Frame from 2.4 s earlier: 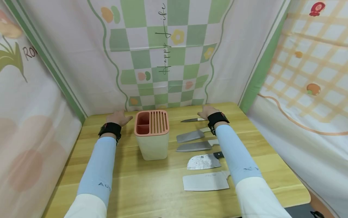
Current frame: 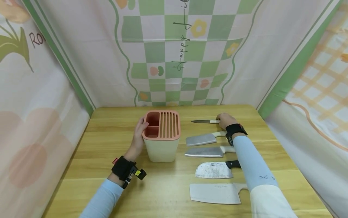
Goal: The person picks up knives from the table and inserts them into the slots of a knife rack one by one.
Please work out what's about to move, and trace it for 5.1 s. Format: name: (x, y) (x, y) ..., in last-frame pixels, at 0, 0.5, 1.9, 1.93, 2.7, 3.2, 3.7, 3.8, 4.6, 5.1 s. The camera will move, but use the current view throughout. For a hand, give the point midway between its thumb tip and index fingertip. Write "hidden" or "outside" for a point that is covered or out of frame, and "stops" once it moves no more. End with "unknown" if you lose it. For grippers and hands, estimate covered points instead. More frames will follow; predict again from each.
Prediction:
small cream-handled paring knife: (210, 122) (207, 120) (210, 114) (210, 114) (205, 103) (193, 99) (171, 110) (170, 110) (164, 118) (161, 122)
right hand: (224, 121) (222, 121) (221, 107) (220, 107) (213, 91) (204, 86) (177, 102) (175, 103) (165, 115) (162, 117)

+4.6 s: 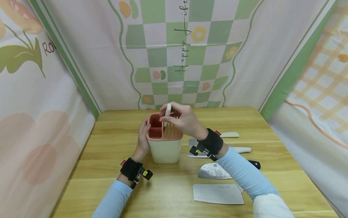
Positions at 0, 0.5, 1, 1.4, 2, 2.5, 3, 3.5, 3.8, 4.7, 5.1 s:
small cream-handled cleaver: (223, 135) (223, 135) (223, 135) (223, 135) (223, 135) (223, 135) (223, 135) (212, 138) (213, 137) (215, 130) (214, 128)
right hand: (167, 116) (165, 119) (170, 116) (186, 115) (214, 124) (231, 131) (234, 134) (237, 135) (239, 132) (241, 123) (238, 116)

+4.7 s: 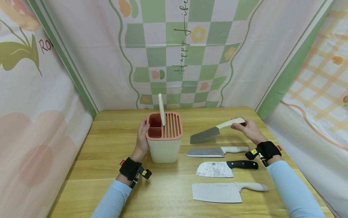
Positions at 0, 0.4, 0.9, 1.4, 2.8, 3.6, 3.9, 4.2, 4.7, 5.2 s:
small cream-handled cleaver: (215, 130) (215, 128) (217, 126) (212, 120) (191, 96) (174, 111) (171, 114) (169, 117) (168, 120) (167, 120)
right hand: (239, 123) (236, 116) (232, 110) (226, 102) (209, 78) (180, 95) (176, 102) (174, 107) (171, 114) (173, 114)

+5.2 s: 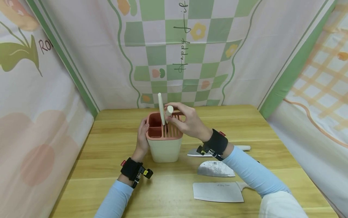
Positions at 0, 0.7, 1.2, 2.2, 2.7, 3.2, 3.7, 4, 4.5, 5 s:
white-handled chef's knife: (196, 153) (196, 153) (196, 153) (196, 153) (218, 150) (217, 145) (220, 143) (219, 141) (220, 139) (223, 136)
right hand: (172, 113) (202, 120) (227, 134) (241, 149) (241, 149) (243, 143) (246, 139) (244, 133) (242, 122) (240, 119)

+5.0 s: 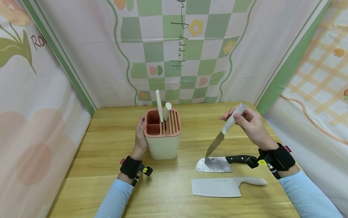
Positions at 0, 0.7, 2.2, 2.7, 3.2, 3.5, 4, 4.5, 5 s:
white-handled chef's knife: (223, 131) (227, 119) (192, 93) (181, 100) (175, 108) (173, 110) (170, 114) stops
right hand: (238, 115) (244, 96) (214, 63) (197, 77) (184, 92) (180, 98) (175, 104) (175, 104) (195, 113)

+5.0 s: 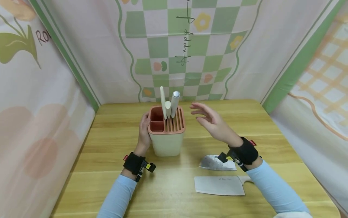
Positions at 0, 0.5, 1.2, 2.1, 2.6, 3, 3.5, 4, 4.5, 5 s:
black-handled cleaver: (222, 163) (222, 163) (222, 163) (228, 162) (231, 159) (230, 154) (225, 154) (229, 142) (218, 125) (208, 110)
right hand: (200, 112) (231, 131) (247, 157) (252, 161) (256, 150) (252, 140) (242, 135) (243, 120) (250, 105) (240, 94)

